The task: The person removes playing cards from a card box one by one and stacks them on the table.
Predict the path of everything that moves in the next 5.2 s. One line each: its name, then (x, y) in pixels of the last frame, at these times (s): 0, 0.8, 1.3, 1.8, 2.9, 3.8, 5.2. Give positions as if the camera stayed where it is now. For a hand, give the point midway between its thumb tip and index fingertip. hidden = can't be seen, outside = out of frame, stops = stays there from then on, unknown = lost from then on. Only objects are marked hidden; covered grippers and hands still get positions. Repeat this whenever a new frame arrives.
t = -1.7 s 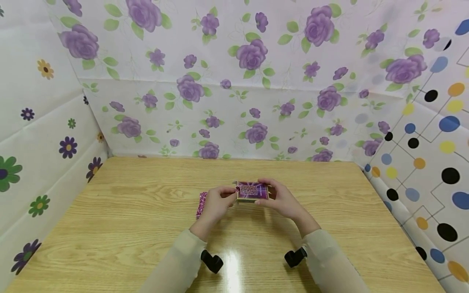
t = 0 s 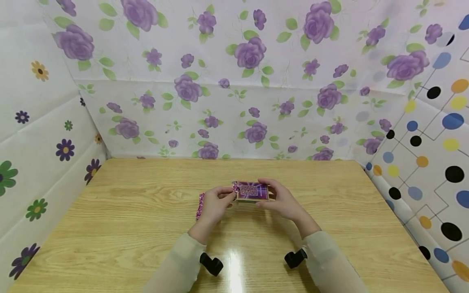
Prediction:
left hand: (232, 190) (231, 191) (230, 190) (229, 190) (227, 191) (224, 190) (216, 187)

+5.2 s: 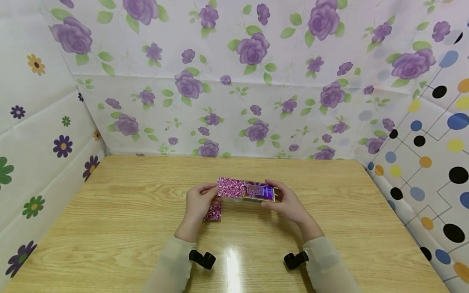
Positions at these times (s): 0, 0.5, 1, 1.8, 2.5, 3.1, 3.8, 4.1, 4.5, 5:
pink patterned playing card: (231, 188) (230, 187) (227, 186) (221, 187) (216, 190) (213, 194) (209, 198) (209, 199) (209, 202) (210, 204)
left hand: (216, 185) (214, 184) (211, 184) (205, 182) (201, 182) (200, 181) (199, 182) (200, 182) (200, 185) (202, 187)

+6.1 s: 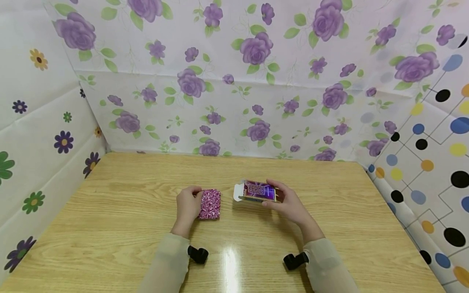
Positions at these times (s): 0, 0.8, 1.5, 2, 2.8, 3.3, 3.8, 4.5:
left hand: (200, 188) (198, 190) (198, 186) (200, 183) (208, 181) (215, 183) (222, 186) (227, 188)

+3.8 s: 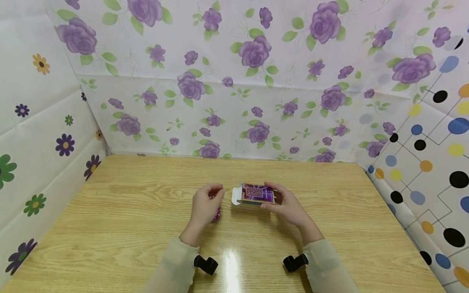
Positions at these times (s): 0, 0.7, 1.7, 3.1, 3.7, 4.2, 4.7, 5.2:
left hand: (222, 187) (227, 189) (233, 194) (234, 199) (233, 197) (229, 195) (227, 193) (225, 193)

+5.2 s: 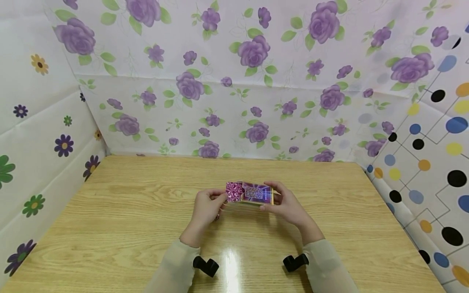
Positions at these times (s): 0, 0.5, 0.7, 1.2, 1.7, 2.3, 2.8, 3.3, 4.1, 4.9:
pink patterned playing card: (234, 191) (233, 190) (234, 191) (232, 190) (231, 189) (230, 188) (229, 187) (227, 186) (223, 186) (216, 190)
left hand: (225, 193) (222, 193) (222, 192) (220, 192) (217, 192) (216, 191) (213, 189) (211, 187) (206, 185) (202, 181)

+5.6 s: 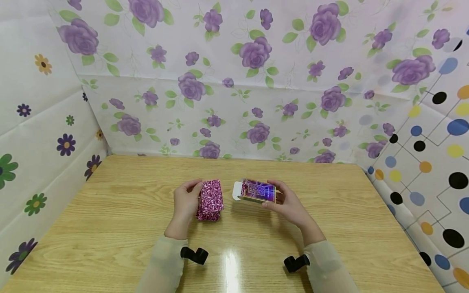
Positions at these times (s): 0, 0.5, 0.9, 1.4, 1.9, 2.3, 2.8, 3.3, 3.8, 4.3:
pink patterned playing card: (211, 196) (209, 197) (208, 199) (207, 200) (208, 202) (208, 204) stops
left hand: (200, 181) (199, 182) (199, 184) (199, 187) (198, 188) (198, 190) (197, 192) stops

